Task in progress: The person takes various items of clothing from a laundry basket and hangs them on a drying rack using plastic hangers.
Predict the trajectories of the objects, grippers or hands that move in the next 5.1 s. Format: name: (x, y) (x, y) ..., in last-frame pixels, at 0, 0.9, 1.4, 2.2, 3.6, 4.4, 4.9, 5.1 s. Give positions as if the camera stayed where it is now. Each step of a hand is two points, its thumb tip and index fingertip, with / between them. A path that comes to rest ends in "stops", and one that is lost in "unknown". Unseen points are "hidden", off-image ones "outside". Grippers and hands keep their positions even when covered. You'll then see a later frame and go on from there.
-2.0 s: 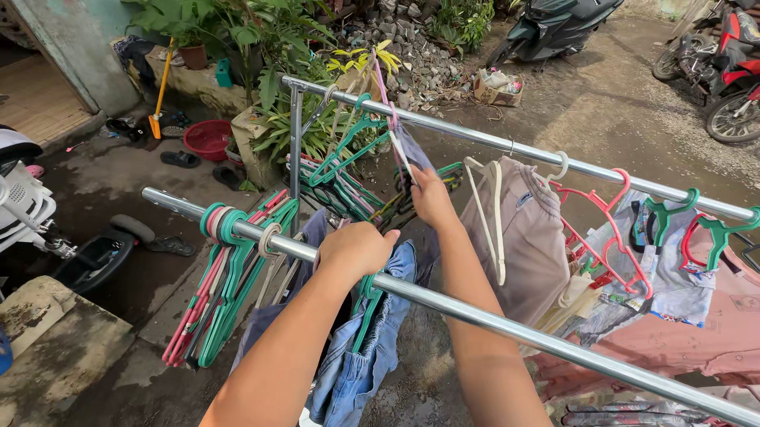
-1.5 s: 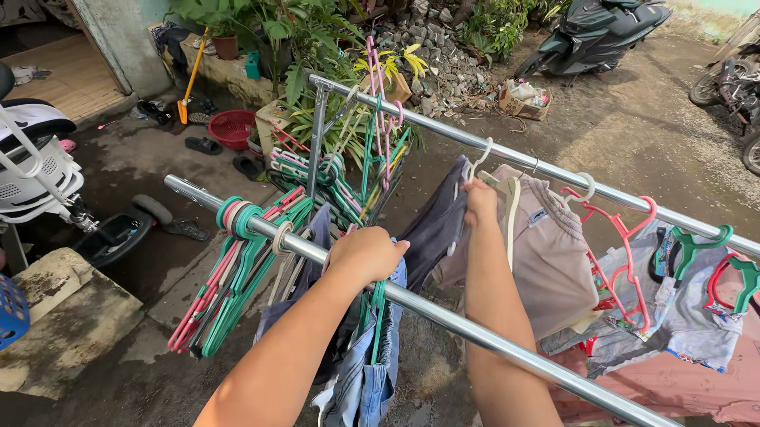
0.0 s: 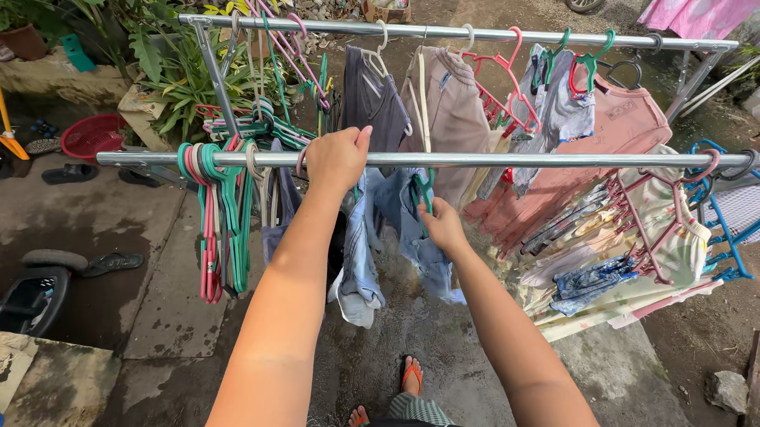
blue denim shorts on green hanger: (422, 237) (343, 129) (338, 83) (338, 83) (338, 83) hidden hidden hidden
pale denim shorts on green hanger: (359, 255) (359, 255) (356, 244) (428, 262) (421, 88) hidden hidden hidden
left hand: (369, 129)/(356, 149) (336, 110)/(314, 98) (351, 101)/(351, 108) (366, 134)/(348, 157) (352, 124)/(348, 131) outside outside outside
right hand: (420, 211)/(421, 212) (336, 72)/(333, 75) (366, 163)/(363, 161) (453, 240)/(454, 230) (387, 144)/(390, 131) outside outside outside

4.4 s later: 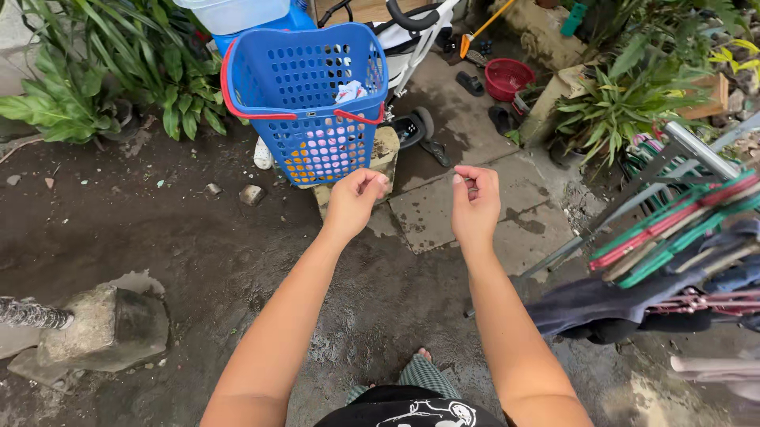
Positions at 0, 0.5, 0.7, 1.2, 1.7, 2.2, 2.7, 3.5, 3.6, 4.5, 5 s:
yellow and white baby jacket: (302, 164) (302, 164) (302, 164) (302, 164) (307, 139) outside (291, 20) (288, 27) (289, 22) (266, 35) (271, 66)
left hand: (381, 180)/(383, 184) (269, 90)/(271, 95) (252, 64)/(249, 63) (265, 71)/(256, 70) (258, 66)/(253, 68) (289, 78)/(250, 41) (287, 34)/(278, 27) (279, 23)/(269, 15) (278, 49)/outside (305, 59)/(312, 63) (315, 73)/(316, 79)
right hand: (459, 178)/(460, 171) (334, 73)/(332, 68) (288, 77)/(286, 74) (296, 156)/(296, 151) (310, 141)/(317, 139) outside (346, 25)/(341, 42) (330, 45)/(317, 48) (330, 43)/(318, 45) (252, 23)/(257, 7) (263, 73)/(255, 62)

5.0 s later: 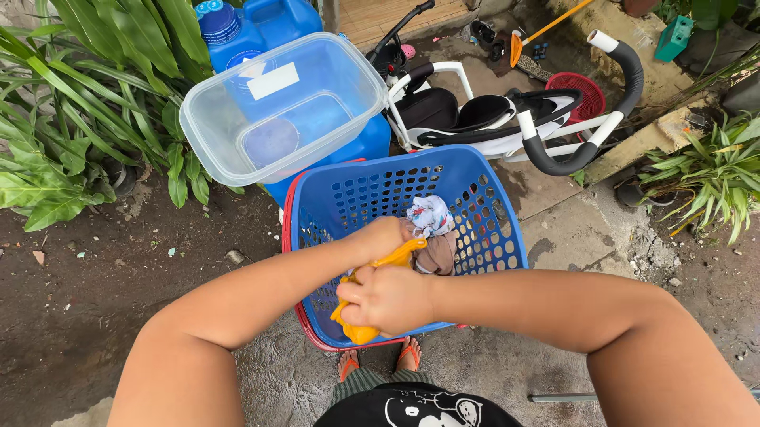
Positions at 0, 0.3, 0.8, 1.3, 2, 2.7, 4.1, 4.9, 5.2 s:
yellow and white baby jacket: (374, 291) (382, 282) outside outside outside outside outside outside outside
left hand: (413, 242)/(411, 243) (394, 219)/(393, 227) (429, 277)/(484, 217) outside/(628, 415) outside outside outside outside outside
right hand: (371, 322)/(360, 310) (395, 305)/(380, 293) (620, 323)/(600, 295) outside outside outside outside outside outside

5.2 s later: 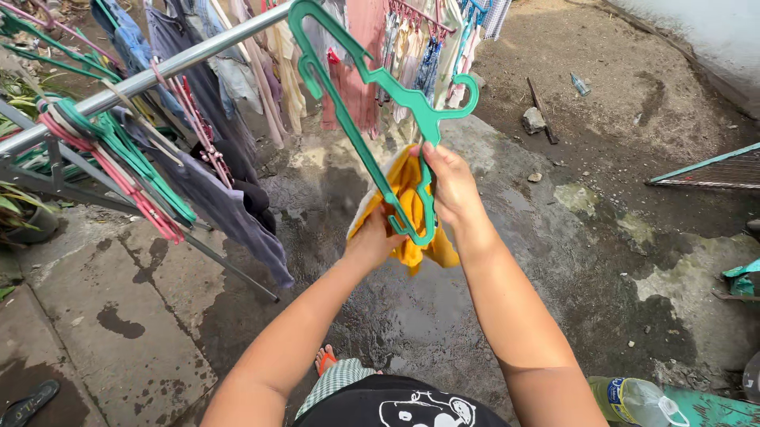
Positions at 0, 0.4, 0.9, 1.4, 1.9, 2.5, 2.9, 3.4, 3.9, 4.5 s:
yellow and white baby jacket: (404, 213) (404, 166) (411, 146) (459, 111) (443, 94) (415, 81) (405, 64) (401, 50) (386, 37) (365, 75)
green plastic hanger: (382, 119) (368, 135) (411, 57) (474, 1) (479, 69) (421, 55) (413, 46) (398, 12) (376, 4) (371, 7)
left hand: (412, 247)/(388, 202) (432, 181)/(435, 169) (405, 167)/(401, 157) (429, 138)/(432, 133) (397, 73)/(389, 78) (403, 48)/(386, 44) (388, 31)/(378, 23) (389, 24)/(374, 24) (368, 20)/(352, 19) (345, 89)/(338, 92)
right hand: (431, 145)/(417, 151) (420, 149)/(409, 159) (446, 69)/(436, 80) (505, 18)/(495, 30) (496, 59)/(511, 59) (449, 47)/(446, 48) (450, 52)/(450, 53) (413, 15)/(415, 3) (394, 6)/outside (375, 108)/(372, 114)

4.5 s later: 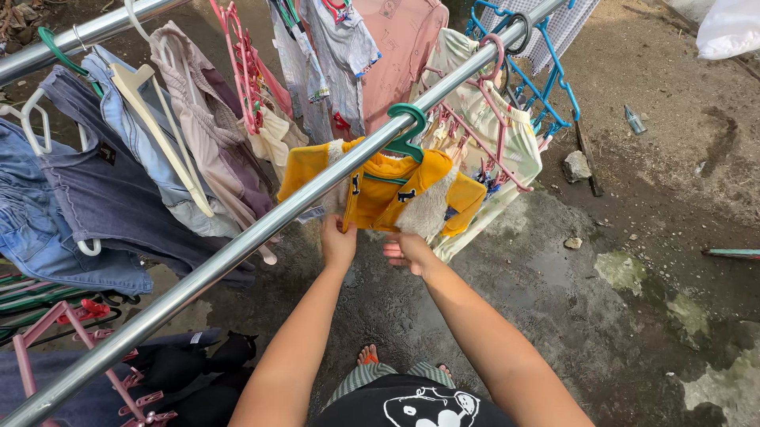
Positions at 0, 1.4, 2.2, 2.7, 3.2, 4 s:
yellow and white baby jacket: (382, 190) (402, 222) (418, 232) stops
left hand: (353, 219)/(344, 220) (404, 301)/(405, 295) (430, 311)/(428, 304) stops
right hand: (392, 232)/(387, 235) (434, 312)/(422, 306) (450, 307)/(446, 299) stops

